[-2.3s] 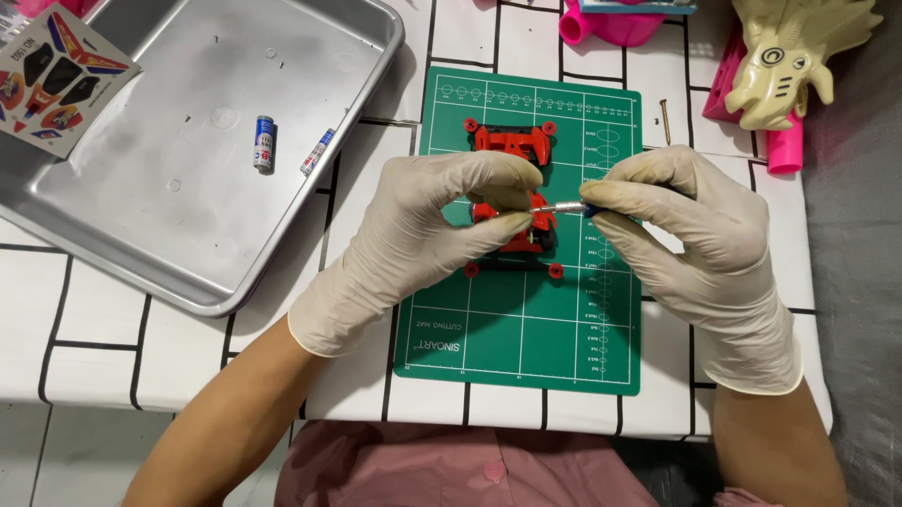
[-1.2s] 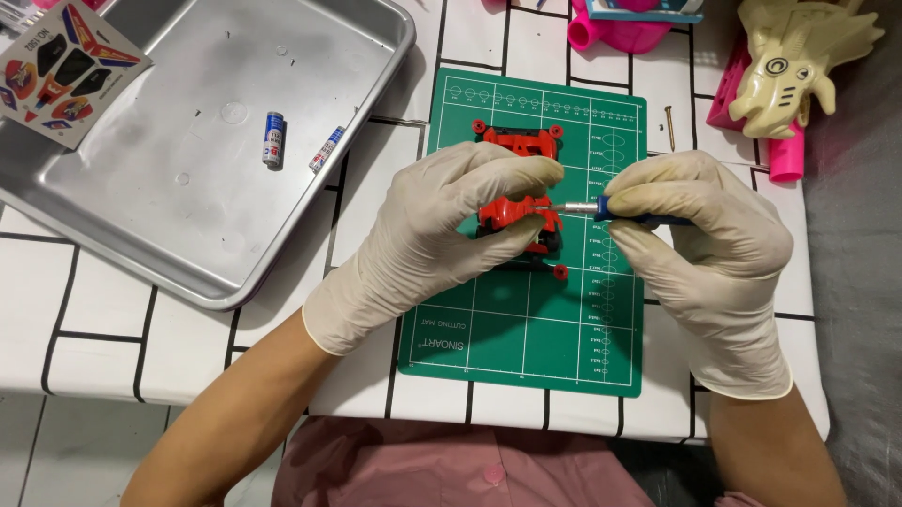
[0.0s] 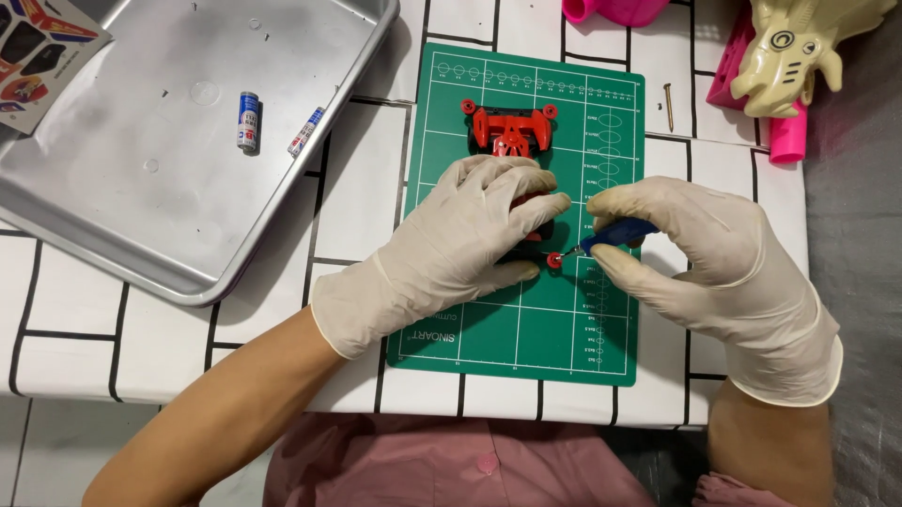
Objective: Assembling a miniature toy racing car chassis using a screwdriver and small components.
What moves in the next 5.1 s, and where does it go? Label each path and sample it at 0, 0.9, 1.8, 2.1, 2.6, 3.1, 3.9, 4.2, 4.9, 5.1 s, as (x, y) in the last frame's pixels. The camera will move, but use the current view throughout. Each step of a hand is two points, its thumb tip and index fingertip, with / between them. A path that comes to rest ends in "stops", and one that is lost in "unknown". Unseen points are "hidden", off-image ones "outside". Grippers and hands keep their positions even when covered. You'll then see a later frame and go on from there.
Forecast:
blue-handled screwdriver: (612, 235) (603, 242) (591, 250) (588, 252) (598, 261) (583, 254) (590, 258) (590, 258) (598, 255) (598, 253)
left hand: (530, 274)/(563, 201) (533, 268)/(562, 202) (535, 264)/(563, 201) stops
right hand: (596, 246)/(595, 207) (594, 252)/(587, 209) (616, 242)/(587, 222) (595, 257)/(589, 228) (587, 284)/(603, 244) (595, 256)/(596, 242) (589, 264)/(591, 240) (587, 268)/(595, 241) (589, 271)/(586, 226) (582, 265)/(591, 231)

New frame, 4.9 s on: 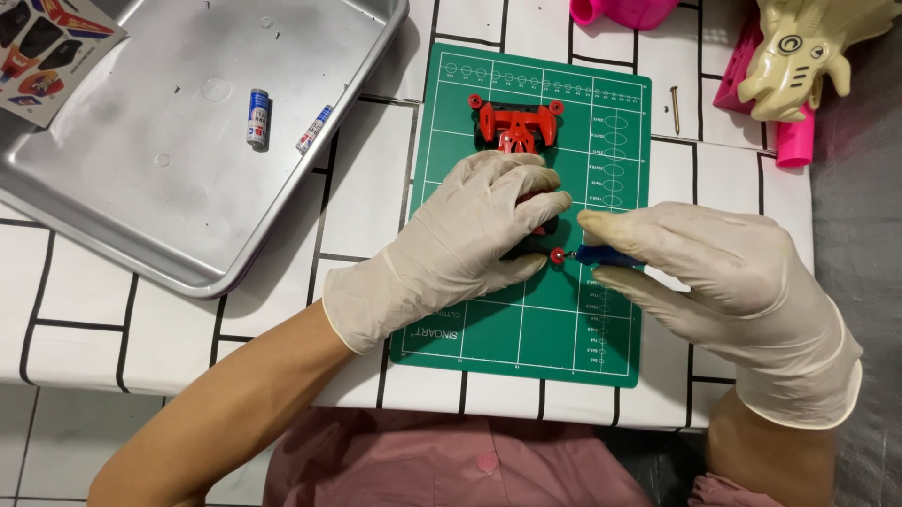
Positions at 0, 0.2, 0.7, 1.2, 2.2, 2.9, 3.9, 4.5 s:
blue-handled screwdriver: (602, 255) (602, 252) (649, 214) (652, 180) (606, 197) (591, 198) (581, 196) (564, 207)
tiny screw: (278, 35) (278, 35) (278, 35) (352, 85) (521, 199) (516, 203) (514, 205) (497, 216)
left hand: (540, 254)/(564, 199) (542, 257)/(566, 199) (545, 279)/(566, 171) (279, 39)/(276, 24) (518, 207)/(527, 158) (514, 218)/(526, 157) (503, 202)/(519, 162) (469, 196)/(473, 189)
right hand: (593, 271)/(591, 225) (586, 264)/(596, 230) (631, 223)/(656, 191) (645, 200)/(669, 168) (608, 210)/(628, 191) (596, 210)/(614, 195) (585, 208)/(603, 186) (578, 217)/(585, 205)

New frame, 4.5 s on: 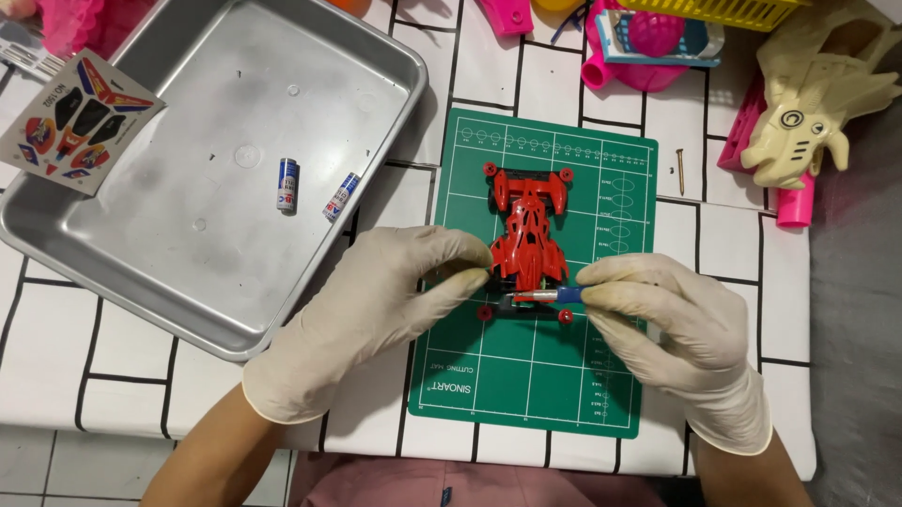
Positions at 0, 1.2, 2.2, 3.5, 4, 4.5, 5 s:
blue-handled screwdriver: (572, 294) (513, 314) (509, 320) (488, 332) (473, 329) stops
tiny screw: (510, 294) (475, 316) hidden hidden hidden hidden hidden
left hand: (484, 277)/(487, 266) (474, 300)/(477, 302) (482, 327)/(493, 324) stops
right hand: (586, 303)/(592, 295) (509, 323)/(500, 325) (507, 327)/(497, 332) (495, 346)/(476, 342) (489, 346)/(481, 342) (497, 340)/(480, 339) (492, 344)/(475, 337)

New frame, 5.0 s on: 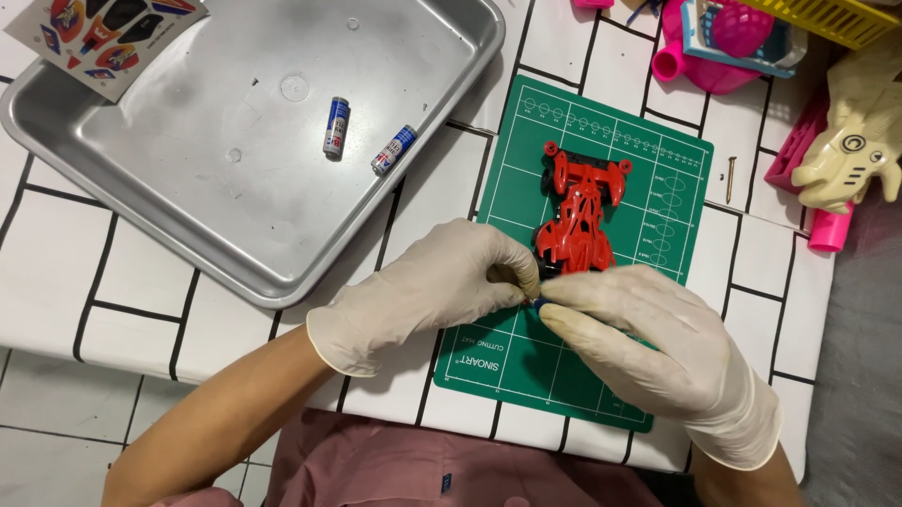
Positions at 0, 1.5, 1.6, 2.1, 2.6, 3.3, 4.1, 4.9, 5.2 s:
blue-handled screwdriver: (541, 303) (695, 250) (707, 240) (697, 238) (650, 257) (636, 259) (633, 264) (661, 252) (675, 245)
tiny screw: (255, 82) hidden hidden hidden (620, 246) (604, 246) (608, 250) (595, 240) (597, 237)
left hand: (522, 300)/(536, 304) (265, 66)/(261, 42) (251, 73)/(242, 60) (385, 103)/(389, 84) (587, 264)/(605, 223) (578, 267)/(601, 220) (573, 238)/(609, 219) (561, 214)/(611, 205) (568, 214)/(607, 206)
right hand: (562, 322)/(549, 312) (680, 265)/(710, 241) (690, 247)/(720, 215) (689, 245)/(705, 225) (652, 266)/(665, 256) (636, 266)/(646, 252) (638, 266)/(638, 258) (638, 264)/(705, 217) (657, 255)/(728, 206)

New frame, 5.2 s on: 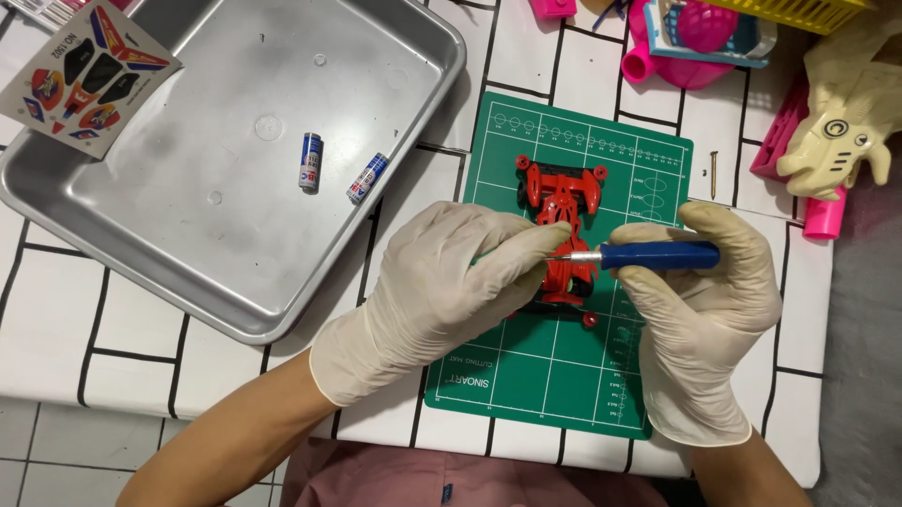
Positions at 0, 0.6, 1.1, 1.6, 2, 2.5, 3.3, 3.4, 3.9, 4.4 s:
blue-handled screwdriver: (640, 255) (684, 148) (664, 152) (648, 147) (647, 147) (640, 152) (635, 159) (636, 159) (633, 162) (642, 163)
tiny screw: (548, 258) (613, 169) (602, 170) (598, 171) (597, 173) (596, 173) (597, 173) (598, 173) (598, 171) (602, 164)
left hand: (531, 232)/(560, 224) (558, 285)/(569, 237) (564, 297)/(561, 240) (564, 298)/(563, 243) (561, 297)/(558, 245) (561, 296)/(558, 244) (565, 300)/(558, 248) (564, 299)/(559, 246) (560, 281)/(555, 237) (271, 42)/(256, 20)
right hand: (623, 266)/(690, 212) (675, 152)/(741, 96) (652, 156)/(693, 117) (668, 146)/(683, 96) (669, 135)/(678, 106) (660, 144)/(664, 114) (646, 162)/(655, 123) (651, 147)/(655, 129) (655, 151)/(650, 129) (633, 166)/(652, 132)

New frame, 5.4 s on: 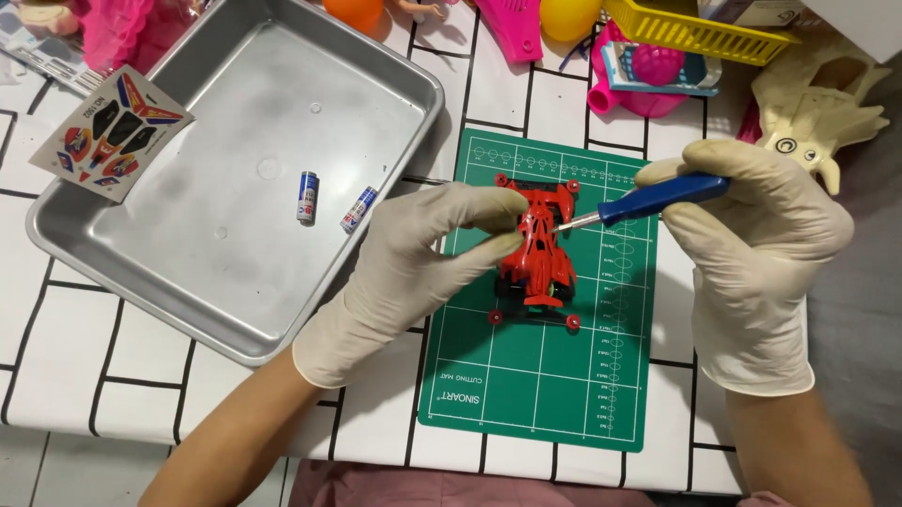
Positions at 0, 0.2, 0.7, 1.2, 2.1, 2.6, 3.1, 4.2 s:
blue-handled screwdriver: (645, 201) (616, 224) (610, 223) (610, 226) (604, 245) (607, 246) (609, 184) (524, 149)
tiny screw: hidden (523, 246) (523, 240) (520, 242) (515, 245) (514, 242) (521, 200) (477, 170)
left hand: (522, 238)/(517, 214) (525, 242)/(514, 211) (526, 246)/(519, 211) (526, 245)/(520, 211) (510, 233)/(511, 218) (513, 231)/(509, 216) (500, 228)/(492, 192) (511, 262)/(507, 210)
right hand: (664, 215)/(700, 155) (637, 231)/(664, 179) (626, 230)/(653, 188) (624, 229)/(652, 190) (604, 266)/(637, 220) (609, 254)/(639, 220) (617, 190)/(652, 138) (525, 152)/(530, 122)

